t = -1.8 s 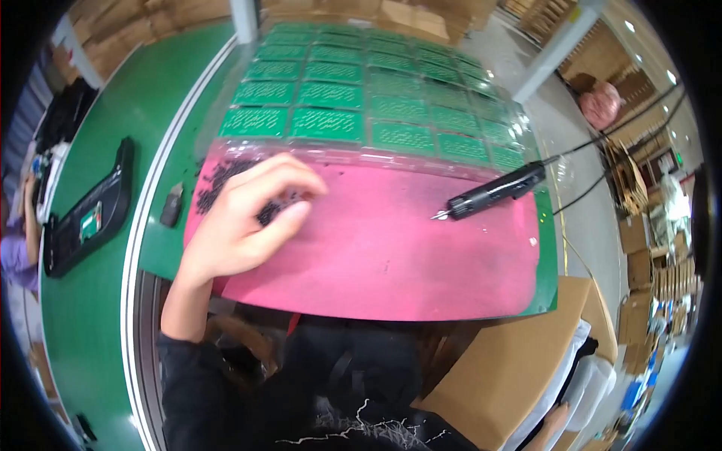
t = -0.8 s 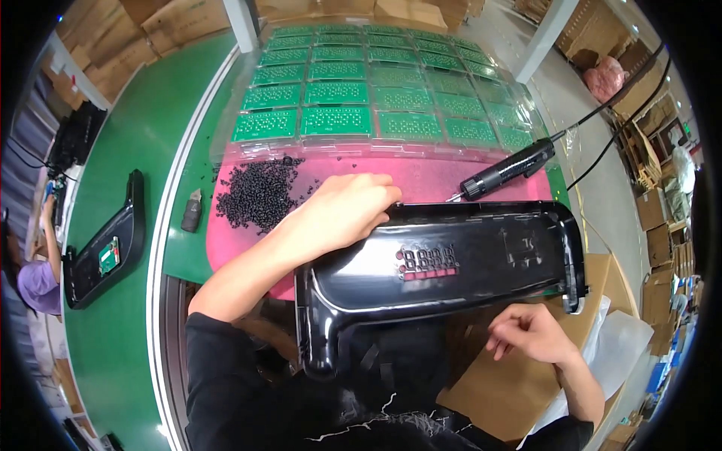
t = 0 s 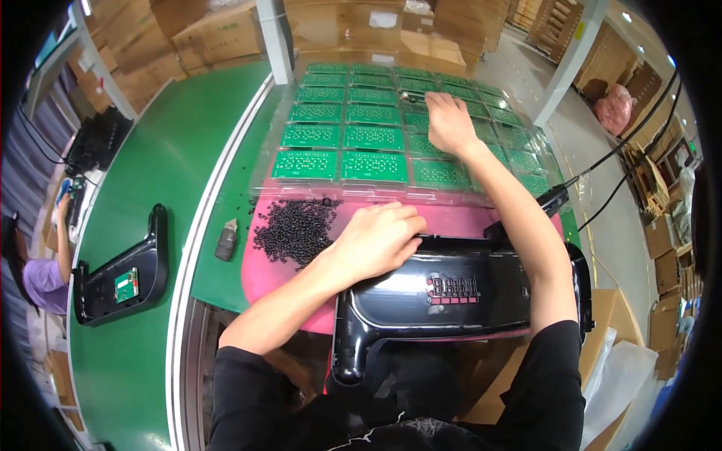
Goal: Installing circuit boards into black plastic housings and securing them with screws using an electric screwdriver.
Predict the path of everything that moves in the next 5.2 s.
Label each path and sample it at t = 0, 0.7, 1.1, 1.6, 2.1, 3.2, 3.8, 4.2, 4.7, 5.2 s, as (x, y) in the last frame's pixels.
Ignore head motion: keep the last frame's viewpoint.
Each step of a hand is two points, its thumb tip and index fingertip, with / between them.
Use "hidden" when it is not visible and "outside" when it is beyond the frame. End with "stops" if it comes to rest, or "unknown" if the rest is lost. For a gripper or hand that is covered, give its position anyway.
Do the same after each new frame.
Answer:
black plastic housing: (457, 289) (428, 305) stops
green circuit board: (417, 99) (462, 222) (466, 268) (450, 279) stops
black electric screwdriver: (544, 205) (544, 205) (544, 205) (544, 205) (544, 205) (524, 194) (539, 207) (550, 256) (550, 273) (547, 272)
left hand: (419, 244)/(417, 231) (419, 245)/(437, 186) (420, 283)/(442, 229) (408, 300)/(420, 257) (405, 300)/(415, 255) (343, 228)/(351, 215) (406, 231)/(408, 220) (434, 261)/(435, 261) (433, 282)/(431, 271) (439, 285)/(445, 269)
right hand: (437, 121)/(431, 103) (484, 220)/(489, 198) (506, 268)/(505, 238) (481, 303)/(484, 259) (473, 297)/(478, 256) (547, 170)/(557, 157) (590, 175)/(559, 164) (616, 241)/(582, 204) (617, 286)/(591, 223) (615, 287)/(584, 225)

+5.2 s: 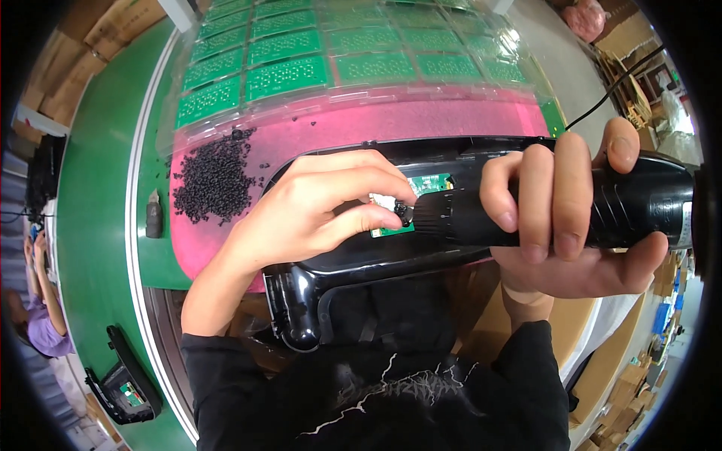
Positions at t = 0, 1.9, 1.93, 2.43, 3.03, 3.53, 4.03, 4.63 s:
black electric screwdriver: (558, 209) (532, 228) (533, 228) (516, 164) (490, 118) (520, 193) (523, 226) (508, 193)
left hand: (394, 223)/(398, 200) (378, 229)/(384, 215) (379, 228)/(385, 214) (371, 179)/(367, 170) (364, 185)/(360, 175) (373, 202)/(372, 189) (375, 212)/(373, 200) (373, 189)/(363, 184)
right hand: (666, 259)/(627, 139) (629, 320)/(626, 199) (629, 314)/(623, 190) (595, 212)/(488, 105) (426, 156)/(387, 108) (625, 257)/(534, 136) (619, 320)/(567, 186) (429, 282)/(400, 179)

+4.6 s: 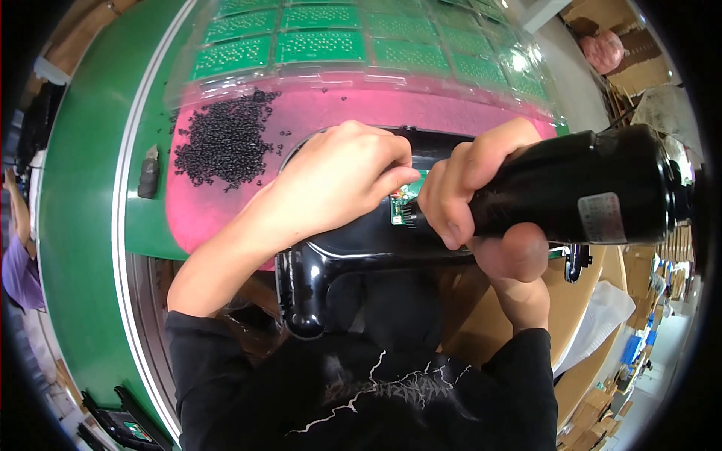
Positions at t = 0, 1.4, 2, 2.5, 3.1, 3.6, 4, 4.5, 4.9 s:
black plastic housing: (389, 231) (486, 186) (469, 192) (490, 193) (286, 175) (126, 179) (74, 185) (79, 266) (79, 266)
black plastic housing: hidden hidden hidden hidden hidden (533, 398) (543, 413) (640, 332) (501, 248)
green circuit board: (406, 200) (406, 200) (406, 200) (381, 190) (232, 187) (123, 192) (73, 197) (83, 275) (83, 275)
black electric screwdriver: (553, 192) (591, 197) (550, 128) (514, 115) stops
white foam wrapping sheet: (604, 316) (604, 316) (604, 316) (604, 316) (591, 302) (640, 328) stops
left hand: (408, 172)/(396, 166) (412, 157)/(402, 118) (364, 136)/(370, 108) (321, 136)/(331, 126) (111, 136)/(92, 127) (82, 217)/(48, 199) (60, 185)/(49, 183) (371, 149)/(382, 139) (456, 178)/(452, 142)
right hand: (532, 247)/(469, 158) (618, 206)/(565, 150) (588, 94)/(572, 96) (650, 189)/(669, 185) (608, 312)/(616, 324) (553, 353)/(563, 363) (562, 379)/(564, 381) (640, 354)/(641, 348) (533, 286)/(513, 276)

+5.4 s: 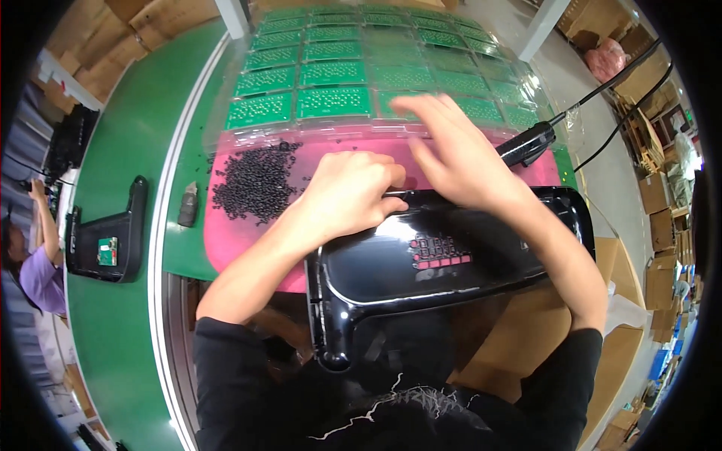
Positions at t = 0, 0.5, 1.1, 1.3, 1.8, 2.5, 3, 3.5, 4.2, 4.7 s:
green circuit board: (333, 101) (328, 100) (334, 148) (380, 111) (452, 189) (444, 243) (436, 241) stops
black electric screwdriver: (517, 150) (517, 150) (517, 150) (517, 150) (517, 150) (517, 150) (517, 150) (517, 150) (494, 136) (515, 163)
left hand: (400, 206)/(389, 188) (411, 200)/(390, 183) (283, 81)/(298, 83) (320, 82)/(307, 57) (400, 215)/(421, 142) (398, 276)/(406, 225) (388, 272)/(396, 222) (400, 234)/(392, 201) (304, 189)/(307, 176) (368, 176)/(370, 163)
right hand: (422, 139)/(401, 105) (341, 79)/(337, 70) (360, 142)/(359, 126) (397, 110)/(406, 97) (502, 174)/(500, 166) (477, 265)/(476, 216) (471, 262)/(467, 214) (504, 250)/(511, 187) (510, 106)/(500, 89) (587, 131)/(535, 91)

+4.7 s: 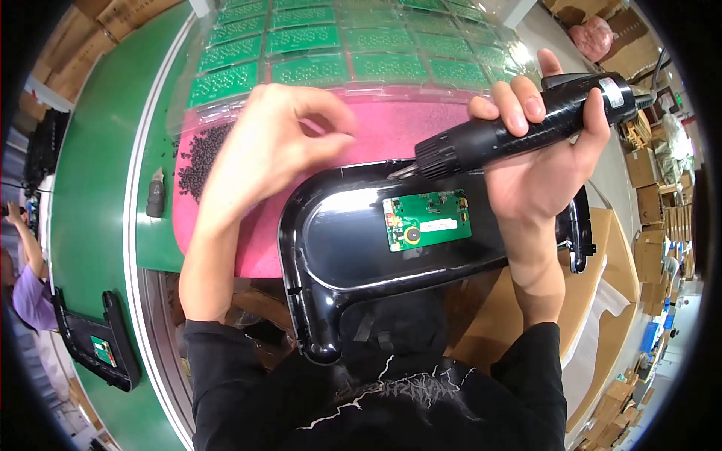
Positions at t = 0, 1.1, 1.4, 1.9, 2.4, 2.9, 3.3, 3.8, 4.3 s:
black electric screwdriver: (525, 126) (573, 195) (573, 176) (563, 175) (540, 154) (547, 204) (548, 198) (525, 180) (481, 163)
left hand: (343, 145)/(345, 130) (409, 207)/(409, 184) (402, 186)/(411, 171) (402, 226)/(399, 212) (394, 222)/(392, 210) (406, 224)/(404, 209) (411, 214)/(412, 195) (380, 143)/(387, 135) (385, 145)/(380, 142)
right hand: (599, 98)/(540, 48) (675, 249)/(623, 113) (677, 213)/(582, 66) (618, 180)/(541, 117) (611, 187)/(531, 126) (663, 265)/(628, 174) (664, 269)/(634, 163) (635, 215)/(534, 112) (538, 181)/(444, 120)

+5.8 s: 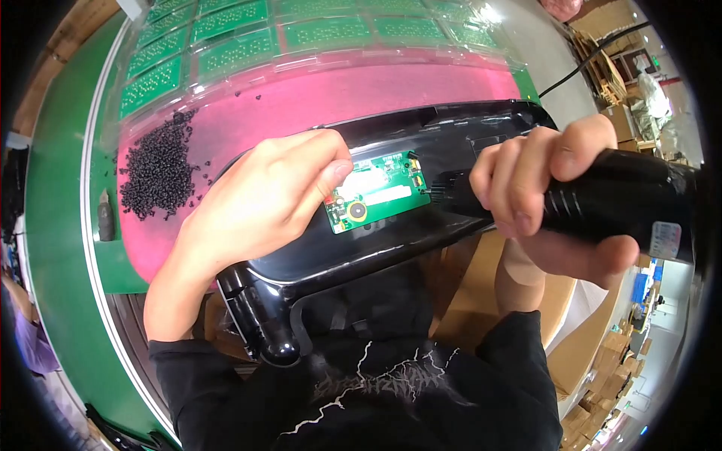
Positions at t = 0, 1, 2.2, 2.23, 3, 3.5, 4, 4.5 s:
black plastic housing: (389, 201) (389, 201) (389, 201) (389, 201) (389, 201) (389, 201) (409, 152) hidden
green circuit board: (377, 192) (377, 192) (377, 192) (377, 192) (377, 192) (377, 192) (344, 162) hidden
black electric screwdriver: (570, 197) (557, 157) (539, 206) (531, 201) (488, 178) (470, 83) (468, 48) (468, 48)
left hand: (345, 168)/(334, 169) (344, 186)/(341, 173) (277, 271)/(244, 316) (276, 271)/(245, 311) (204, 326)/(179, 330) (231, 319)/(203, 328) (269, 280)/(240, 279) (69, 296)/(76, 265)
right hand: (630, 307)/(571, 157) (599, 197)/(497, 103) (494, 398)/(397, 200) (479, 402)/(385, 201) (433, 394)/(341, 235) (500, 22)/(477, 34) (577, 59)/(590, 42) (567, 223)/(587, 231)

